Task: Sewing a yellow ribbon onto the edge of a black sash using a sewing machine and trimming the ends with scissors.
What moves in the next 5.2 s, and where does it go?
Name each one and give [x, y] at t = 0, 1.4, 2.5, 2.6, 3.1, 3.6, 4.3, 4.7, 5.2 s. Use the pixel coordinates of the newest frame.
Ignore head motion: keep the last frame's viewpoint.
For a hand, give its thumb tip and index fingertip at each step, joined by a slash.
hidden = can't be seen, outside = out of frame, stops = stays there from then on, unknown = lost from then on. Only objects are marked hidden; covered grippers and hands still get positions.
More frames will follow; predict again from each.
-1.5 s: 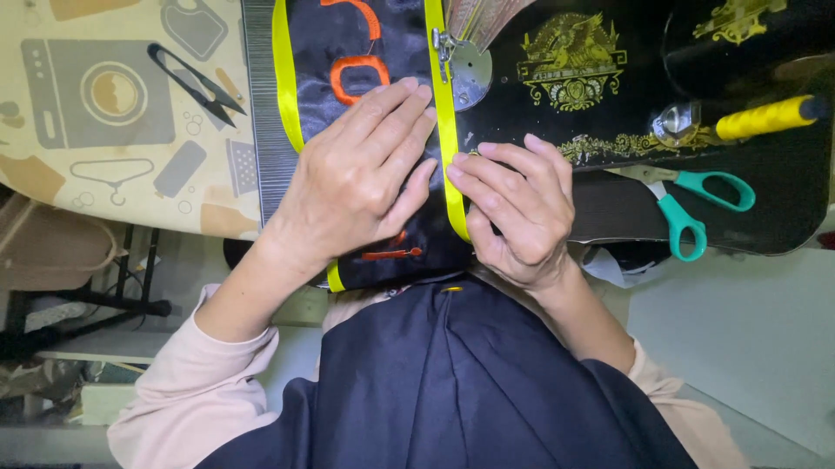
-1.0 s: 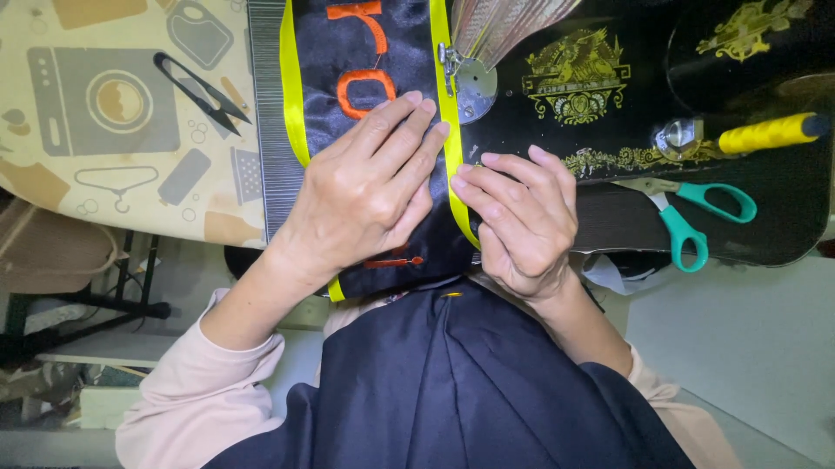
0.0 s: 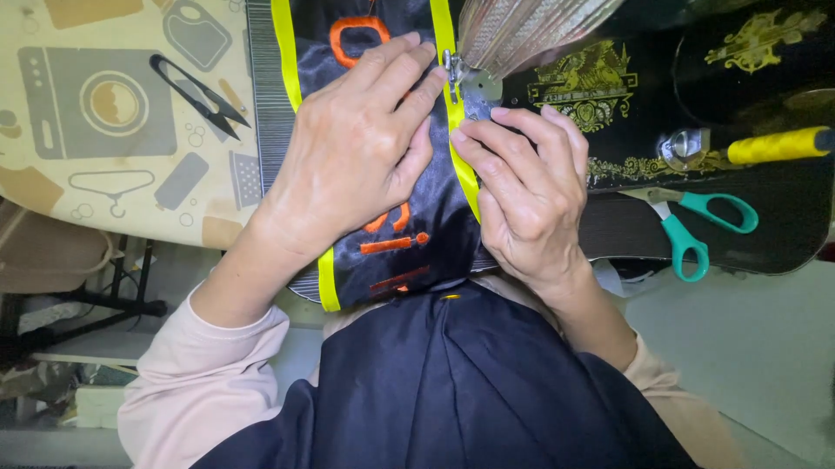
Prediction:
black satin sash with orange lettering: [391, 215] [411, 219] [401, 196] [403, 192] [404, 187] [407, 192] [404, 190] [406, 205] [421, 264]
yellow ribbon: [458, 154] [508, 191] [457, 246] [457, 236] [457, 244] [461, 247] [443, 225] [467, 203] [436, 201]
left hand: [424, 115]/[442, 72] [385, 340]/[372, 359] [488, 218]/[499, 200] [474, 215]/[479, 199] [469, 222]/[462, 204] [469, 225]/[466, 206] [463, 236]/[469, 214] [482, 264]/[491, 244] [430, 217]/[451, 192]
right hand: [492, 166]/[455, 139] [506, 340]/[516, 300] [495, 330]/[508, 307] [512, 257]/[528, 226] [552, 276]/[558, 284] [578, 268]/[570, 243] [482, 256]/[475, 249] [494, 265]/[483, 262] [461, 239]/[478, 236]

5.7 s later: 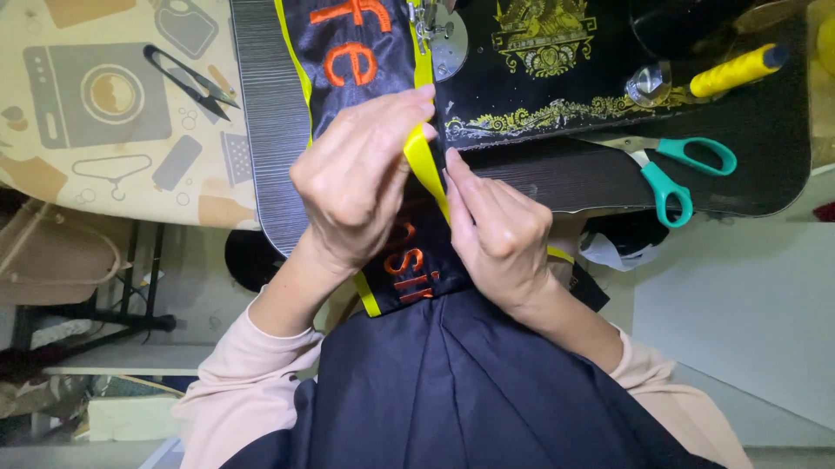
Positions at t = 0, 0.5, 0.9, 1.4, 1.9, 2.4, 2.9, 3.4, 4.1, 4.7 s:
black satin sash with orange lettering: [372, 91] [383, 138] [385, 139] [382, 138] [364, 109] [370, 113] [371, 114] [368, 118] [374, 127] [375, 135]
yellow ribbon: [423, 163] [445, 144] [448, 145] [442, 134] [435, 157] [446, 177] [432, 190] [424, 194] [449, 198] [455, 200]
left hand: [412, 133]/[428, 109] [440, 187]/[461, 167] [448, 191]/[468, 171] [441, 200]/[457, 176] [412, 175]/[411, 136] [435, 162]/[450, 141] [438, 175]/[445, 139] [430, 166]/[436, 136] [438, 190]/[455, 162] [445, 196]/[462, 168]
right hand: [461, 178]/[450, 156] [472, 218]/[458, 200] [471, 222]/[460, 206] [474, 162]/[445, 140] [464, 161]/[438, 140] [438, 213]/[457, 220] [440, 179]/[446, 161] [456, 199]/[448, 184] [470, 227]/[459, 203] [463, 234]/[454, 212]

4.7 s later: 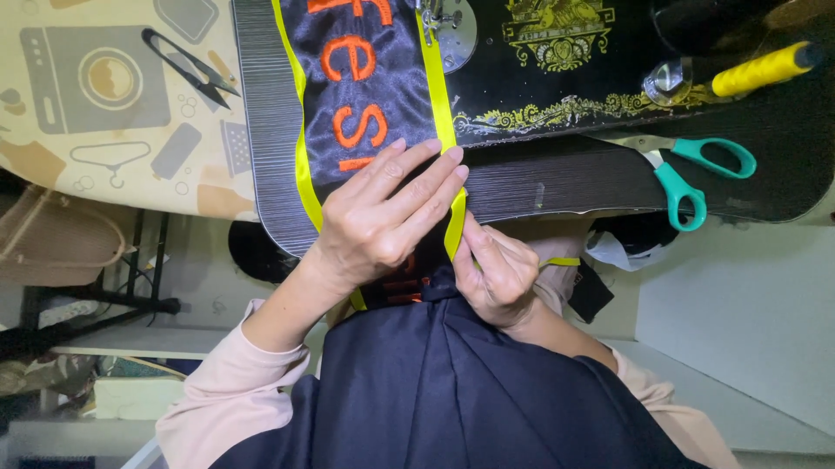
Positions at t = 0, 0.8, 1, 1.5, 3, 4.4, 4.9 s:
black satin sash with orange lettering: [376, 133] [369, 135] [376, 147] [366, 141] [359, 70] [351, 78] [363, 102]
yellow ribbon: [457, 202] [448, 169] [445, 162] [435, 153] [431, 130] [463, 117] [478, 169]
left hand: [445, 200]/[464, 170] [439, 194]/[446, 161] [285, 107]/[231, 47] [298, 95]/[238, 29] [394, 125]/[432, 104] [426, 123]/[434, 111] [450, 145]/[464, 131]
right hand: [464, 236]/[456, 213] [472, 164]/[443, 141] [475, 162]/[444, 143] [463, 162]/[435, 143] [464, 151]/[433, 132] [536, 133]/[526, 122] [517, 218]/[516, 213]

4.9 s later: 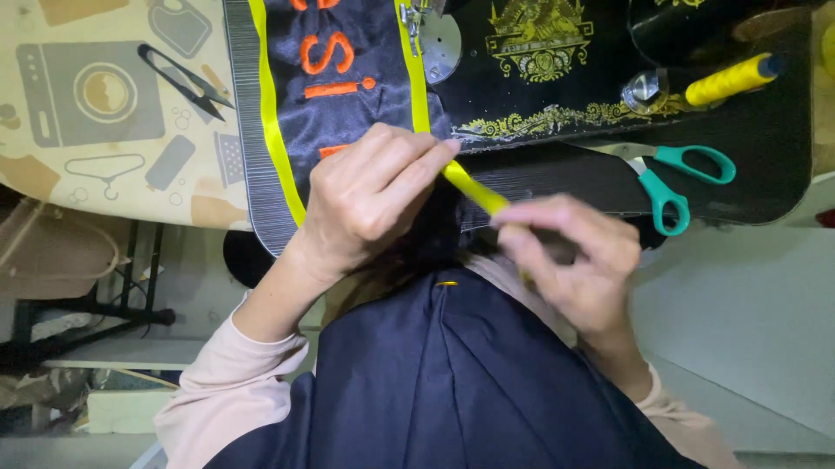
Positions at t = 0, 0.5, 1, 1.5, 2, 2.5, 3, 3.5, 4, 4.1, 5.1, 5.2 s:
black satin sash with orange lettering: [352, 117] [369, 132] [376, 134] [369, 141] [362, 149] [360, 144] [350, 134] [351, 138] [351, 136] [352, 137] [364, 151] [364, 151]
yellow ribbon: [463, 180] [424, 212] [427, 223] [436, 167] [432, 169] [435, 146] [434, 123] [447, 193] stops
teal-handled scissors: [656, 168] [656, 168] [656, 168] [656, 168] [656, 168] [656, 168] [650, 179] [651, 195] [577, 282] [566, 278] [675, 205] [686, 191]
dark thread scrap: hidden hidden hidden hidden hidden hidden hidden hidden hidden hidden [325, 341] [294, 339]
left hand: [436, 157]/[450, 144] [415, 214]/[421, 208] [418, 221]/[424, 206] [434, 226]/[453, 198] [520, 245]/[500, 201] [508, 208]/[507, 209] [484, 180]/[466, 199] [534, 172]/[515, 183] [539, 179]/[523, 183] [539, 180]/[522, 183] [316, 344]/[331, 340] [289, 331]/[299, 334]
right hand: [503, 226]/[502, 222] [474, 191]/[468, 195] [531, 252]/[525, 258] [484, 225]/[493, 188] [529, 220]/[531, 225] [678, 146]/[701, 122] [689, 197]/[695, 175] [669, 240]/[693, 200] [581, 338]/[581, 310] [571, 334]/[576, 313] [696, 247]/[710, 222] [706, 229]/[721, 200]

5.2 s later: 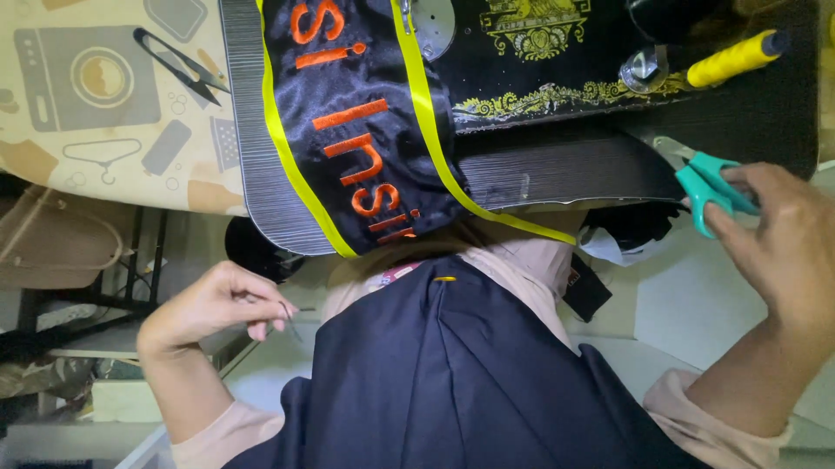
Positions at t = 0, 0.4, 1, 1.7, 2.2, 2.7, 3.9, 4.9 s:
black satin sash with orange lettering: [359, 128] [359, 128] [416, 160] [350, 104] [342, 92] [355, 114] [357, 117] [351, 102]
yellow ribbon: [444, 172] [444, 172] [450, 165] [432, 153] [410, 150] [439, 176] [442, 174] [424, 100]
teal-handled scissors: [691, 169] [678, 138] stops
left hand: [287, 312]/[297, 316] [275, 270]/[252, 245] [395, 121]/[417, 88] [424, 108]/[415, 83] [382, 96]/[401, 68] [419, 141]/[435, 132] [426, 164]/[443, 145] [409, 132]/[437, 110]
right hand: [712, 209]/[729, 178] [632, 170]/[634, 153] [446, 245]/[448, 229] [449, 142]/[449, 152] [439, 165]/[431, 150] [458, 191]/[447, 179] [466, 156]/[444, 134] [450, 143]/[439, 132]

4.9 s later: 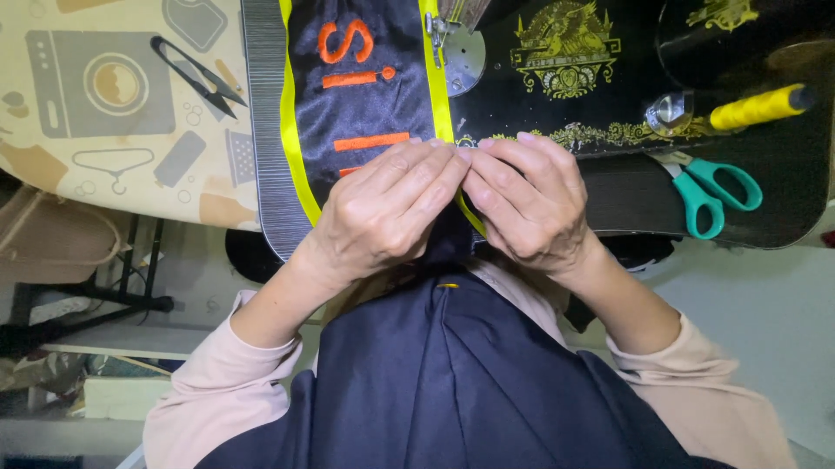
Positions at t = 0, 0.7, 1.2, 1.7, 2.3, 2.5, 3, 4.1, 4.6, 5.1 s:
black satin sash with orange lettering: [372, 133] [360, 106] [362, 82] [372, 129] [384, 148] [374, 144] [384, 145] [386, 151] [380, 138] [373, 125]
yellow ribbon: [445, 133] [458, 157] [459, 140] [476, 148] [452, 188] [440, 183] [459, 196] [466, 202] [448, 144] [444, 124]
left hand: [438, 182]/[465, 157] [435, 136]/[453, 116] [421, 112]/[448, 86] [445, 188]/[450, 166] [447, 181]/[451, 147] [426, 171]/[439, 141] [449, 179]/[463, 156] [455, 217]/[470, 190] [446, 204]/[459, 187] [444, 182]/[453, 165]
right hand: [475, 188]/[462, 172] [473, 153]/[457, 126] [477, 133]/[456, 103] [496, 179]/[508, 174] [468, 200]/[481, 206] [460, 200]/[471, 199] [476, 217]/[470, 212] [485, 220]/[476, 207] [480, 173]/[451, 157] [484, 154]/[451, 134]

